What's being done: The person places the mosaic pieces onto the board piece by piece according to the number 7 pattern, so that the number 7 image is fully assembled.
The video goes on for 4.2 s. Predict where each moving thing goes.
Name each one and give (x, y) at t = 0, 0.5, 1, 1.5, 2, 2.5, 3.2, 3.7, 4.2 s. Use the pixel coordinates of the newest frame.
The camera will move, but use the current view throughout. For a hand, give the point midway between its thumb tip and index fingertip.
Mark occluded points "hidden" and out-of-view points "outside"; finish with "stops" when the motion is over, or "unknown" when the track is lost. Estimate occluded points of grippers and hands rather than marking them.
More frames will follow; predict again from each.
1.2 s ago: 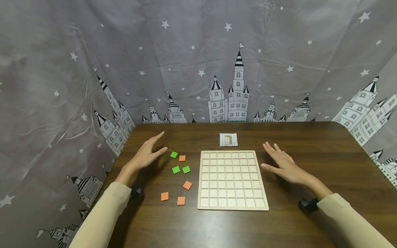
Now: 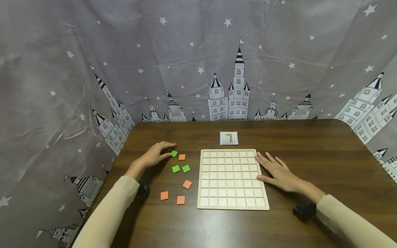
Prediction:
orange square tile: (182, 157) (182, 157) (182, 157) (182, 157) (184, 154) (198, 152) (218, 157) (222, 159) (221, 159)
left hand: (166, 149) (167, 151) (172, 154) (175, 156) (177, 154) (191, 152) (210, 157) (213, 159) (214, 159)

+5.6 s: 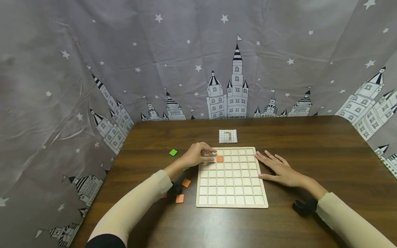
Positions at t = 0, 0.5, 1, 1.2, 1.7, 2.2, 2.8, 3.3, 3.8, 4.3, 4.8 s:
green square tile: (185, 167) (185, 167) (185, 167) (185, 167) (186, 167) (185, 167) (192, 158) (211, 155) (222, 157) (227, 158) (227, 159)
left hand: (208, 155) (191, 150) (176, 158) (177, 163) (179, 168) (179, 168) (185, 159) (204, 156) (215, 157) (220, 159) (220, 159)

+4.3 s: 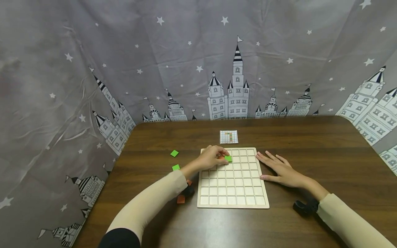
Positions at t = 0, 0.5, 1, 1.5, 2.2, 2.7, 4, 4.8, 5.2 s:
orange square tile: (189, 182) (189, 182) (189, 182) (189, 182) (189, 182) (187, 183) (196, 162) (220, 153) (230, 154)
left hand: (221, 159) (222, 159) (211, 151) (181, 153) (177, 177) (180, 183) (188, 163) (212, 154) (222, 154)

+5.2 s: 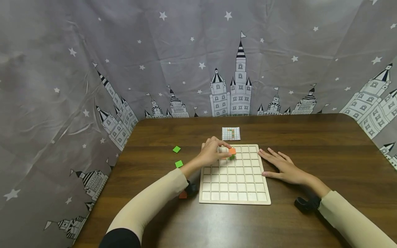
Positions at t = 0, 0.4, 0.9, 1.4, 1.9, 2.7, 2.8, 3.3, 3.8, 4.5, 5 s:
left hand: (224, 151) (231, 154) (232, 154) (230, 155) (230, 156) (229, 151) (227, 151) (210, 152) (185, 154) (171, 164) (172, 165)

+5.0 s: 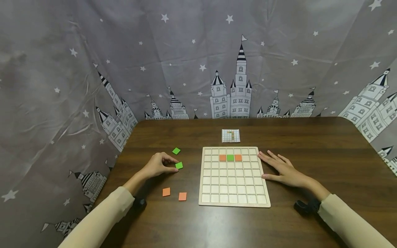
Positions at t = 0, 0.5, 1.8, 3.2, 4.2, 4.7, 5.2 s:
green square tile: (179, 165) (180, 164) (219, 153) (239, 162) stops
left hand: (171, 166) (171, 164) (211, 153) (230, 163) (231, 163) (216, 149) (194, 159)

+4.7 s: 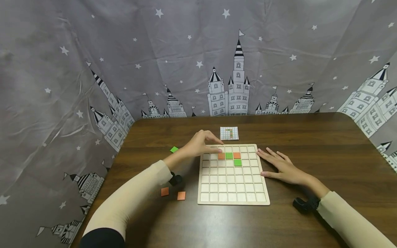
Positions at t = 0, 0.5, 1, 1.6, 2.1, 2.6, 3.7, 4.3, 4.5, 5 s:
orange square tile: (181, 196) (181, 196) (181, 196) (181, 196) (181, 195) (182, 191) (216, 169) (238, 169) stops
left hand: (214, 148) (192, 159) (178, 181) (174, 193) (173, 195) (174, 191) (207, 169) (229, 170) stops

